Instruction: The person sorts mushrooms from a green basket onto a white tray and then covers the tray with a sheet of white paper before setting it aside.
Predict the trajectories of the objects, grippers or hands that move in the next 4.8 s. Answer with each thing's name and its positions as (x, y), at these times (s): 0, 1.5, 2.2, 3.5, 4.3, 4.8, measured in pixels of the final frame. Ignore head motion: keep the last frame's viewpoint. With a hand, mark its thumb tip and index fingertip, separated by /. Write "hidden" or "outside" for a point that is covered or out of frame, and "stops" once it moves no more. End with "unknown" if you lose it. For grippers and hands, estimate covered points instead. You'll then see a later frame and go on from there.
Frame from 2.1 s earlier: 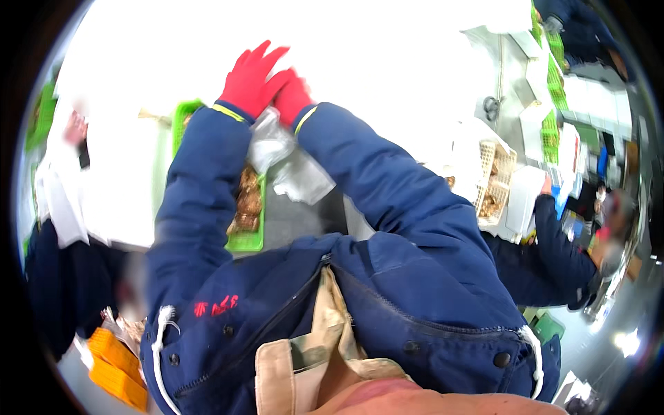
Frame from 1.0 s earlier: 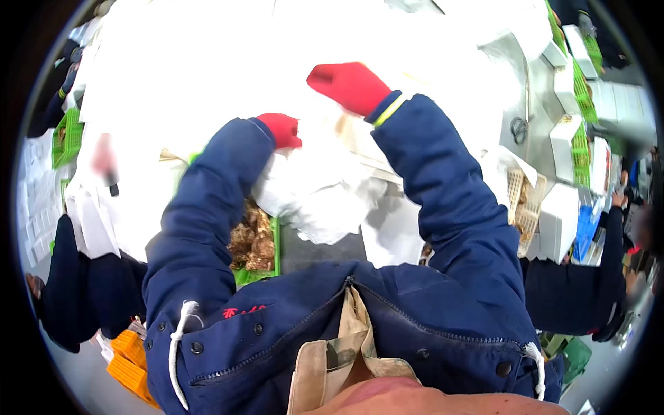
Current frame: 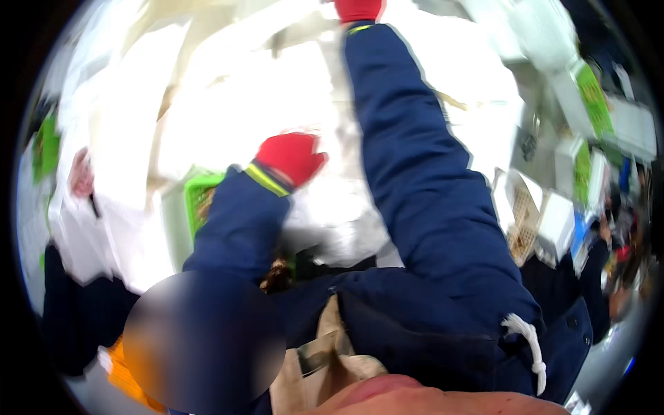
white embossed paper sheet: (311, 21) (414, 273) (513, 157) (495, 214) (480, 239) (486, 239)
crumpled white paper: (332, 213) hidden hidden (365, 248) stops
left hand: (324, 153)/(310, 149) (352, 260)/(361, 228) unknown
right hand: outside (447, 311)/(439, 283) (505, 255)/(501, 234) (494, 240)/(486, 228) (486, 261)/(488, 249) (486, 263)/(492, 258)

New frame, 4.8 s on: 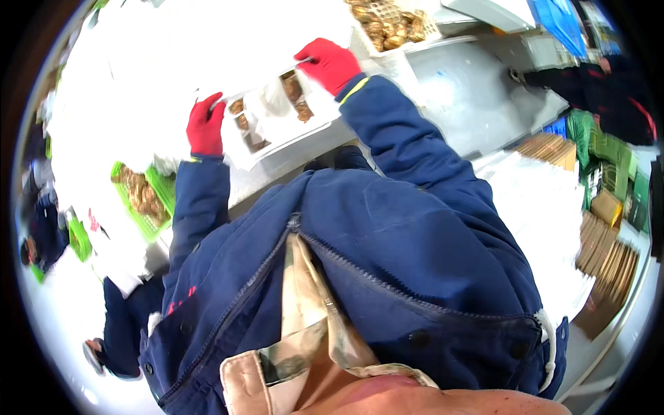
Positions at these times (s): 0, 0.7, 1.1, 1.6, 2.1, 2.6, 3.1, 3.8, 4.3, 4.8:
white embossed paper sheet: (247, 52) (256, 86) (245, 102) (267, 81) (263, 102) (269, 110) (254, 100) (256, 92) (268, 90) (271, 91)
brown mushroom: hidden hidden hidden hidden (356, 11) (326, 6) (265, 131) stops
left hand: (221, 105)/(218, 95) (234, 144)/(241, 138) (247, 160)/(251, 153) (277, 154)/(273, 143) (264, 171)/(263, 154) (262, 168)/(262, 152) (266, 161)/(265, 146) (269, 141)/(265, 123) (266, 118)/(263, 104) (268, 126)/(266, 119)
right hand: (296, 67)/(295, 56) (288, 117)/(290, 115) (303, 135)/(305, 125) (321, 116)/(322, 114) (345, 17)/(358, 17) (346, 11)/(339, 16) (278, 124)/(271, 127) (284, 122)/(277, 116) (293, 95)/(291, 95) (302, 102)/(299, 101)

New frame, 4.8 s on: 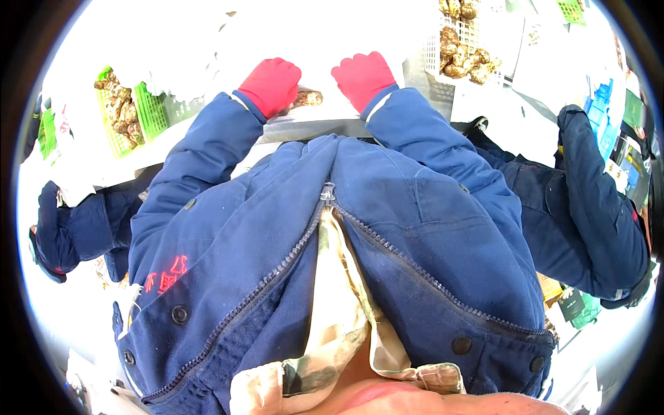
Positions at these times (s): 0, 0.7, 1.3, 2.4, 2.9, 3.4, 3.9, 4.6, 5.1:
white embossed paper sheet: (316, 52) (320, 49) (337, 60) (327, 52) (319, 48) (323, 54) (318, 56) (300, 44) (320, 69)
brown mushroom: (483, 73) (483, 73) (484, 62) (331, 91) (337, 90) stops
brown mushroom: hidden hidden hidden hidden hidden hidden hidden (462, 71) (459, 50)
left hand: (294, 86)/(294, 78) (290, 106)/(283, 95) (317, 100)/(319, 91) (305, 79)/(317, 59) (297, 66)/(301, 59) (302, 73)/(304, 67) (297, 83)/(297, 78) (282, 93)/(288, 87) (277, 100)/(276, 88)
right hand: (342, 81)/(340, 78) (344, 96)/(342, 92) (479, 58)/(489, 66) (352, 87)/(349, 81) (345, 67)/(343, 63) (342, 74)/(341, 71) (339, 81)/(336, 78) (339, 69)/(328, 55) (441, 53)/(463, 43)

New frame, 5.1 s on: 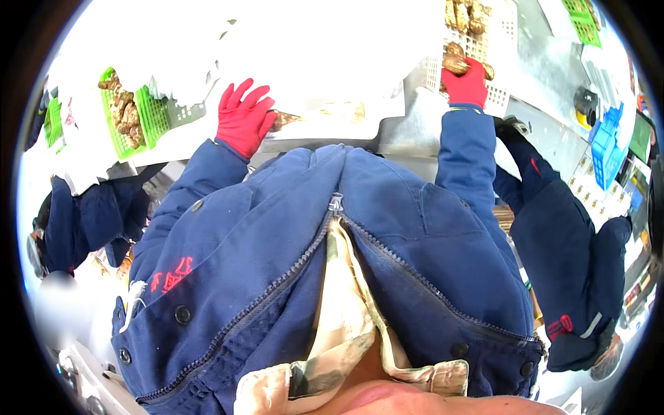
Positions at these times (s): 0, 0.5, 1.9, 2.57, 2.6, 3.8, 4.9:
white embossed paper sheet: (316, 83) (295, 54) (325, 32) (321, 60) (320, 61) (320, 66) (335, 68)
brown mushroom: (463, 65) (278, 93) (296, 94) stops
brown mushroom: hidden hidden hidden (457, 87) (457, 87) (457, 87) (479, 85)
left hand: (272, 113)/(271, 102) (274, 113)/(270, 98) (304, 63)/(303, 48) (296, 68)/(305, 54) (295, 69)/(305, 55) (284, 95)/(290, 76) (315, 98)/(325, 81)
right hand: (444, 68)/(468, 57) (288, 94)/(280, 73) (347, 64)/(354, 61) (341, 73)/(343, 74) (339, 76)/(341, 75) (351, 88)/(352, 87) (461, 85)/(478, 73)

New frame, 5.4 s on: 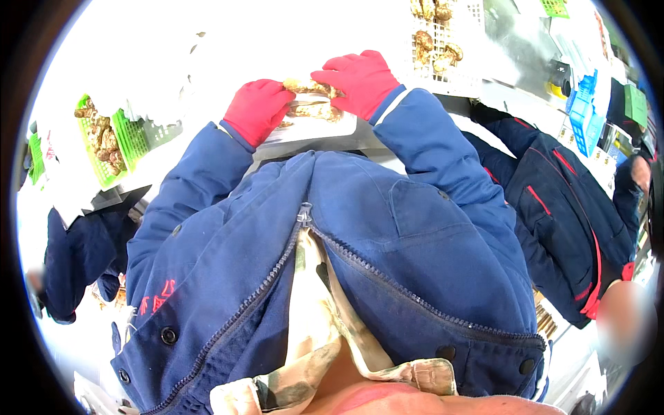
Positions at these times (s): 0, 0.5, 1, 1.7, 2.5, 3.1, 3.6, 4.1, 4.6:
white embossed paper sheet: (301, 60) (299, 64) (291, 55) (284, 64) (270, 65) (273, 67) (266, 37) (282, 43) (283, 47)
brown mushroom: (422, 46) (422, 46) (422, 46) (422, 46) (422, 46) (434, 37) (256, 68) (269, 73) (269, 73)
left hand: (286, 105)/(290, 96) (287, 100)/(288, 92) (264, 69)/(270, 49) (259, 76)/(260, 64) (248, 92)/(253, 80) (251, 102)/(246, 82) (248, 86)/(243, 65) (251, 57)/(254, 32) (259, 61)/(264, 46)
right hand: (337, 96)/(317, 76) (337, 98)/(319, 78) (317, 68)/(316, 53) (316, 78)/(314, 71) (291, 98)/(290, 74) (422, 51)/(437, 49) (271, 74)/(267, 61) (307, 43)/(308, 22) (305, 64)/(307, 57)

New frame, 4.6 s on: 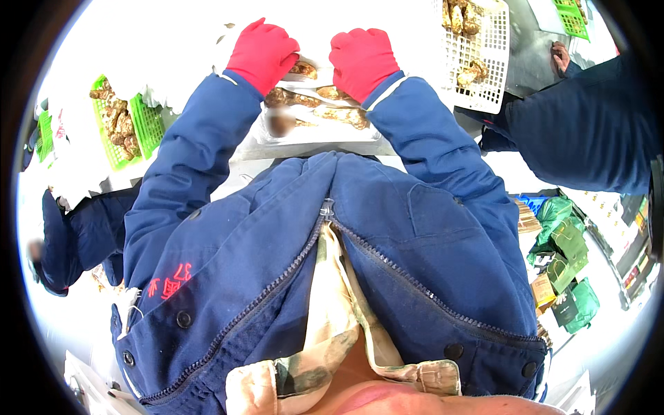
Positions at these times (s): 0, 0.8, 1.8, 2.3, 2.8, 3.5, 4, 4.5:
white embossed paper sheet: (314, 47) (320, 57) (328, 58) (338, 33) (325, 34) (314, 36) (307, 42) (316, 35)
brown mushroom: (471, 74) (471, 74) (336, 26) (341, 59) (335, 65) stops
left hand: (289, 57)/(295, 43) (285, 78)/(289, 61) (312, 52)/(324, 24) (318, 29)/outside (293, 46)/(307, 16) (286, 46)/(288, 41) (280, 62)/(289, 52) (279, 57)/(274, 53)
right hand: (336, 66)/(338, 59) (370, 78)/(362, 65) (343, 44)/(344, 20) (358, 69)/(358, 53) (351, 60)/(353, 49) (343, 47)/(344, 45) (331, 64)/(321, 46) (436, 11)/(441, 7)

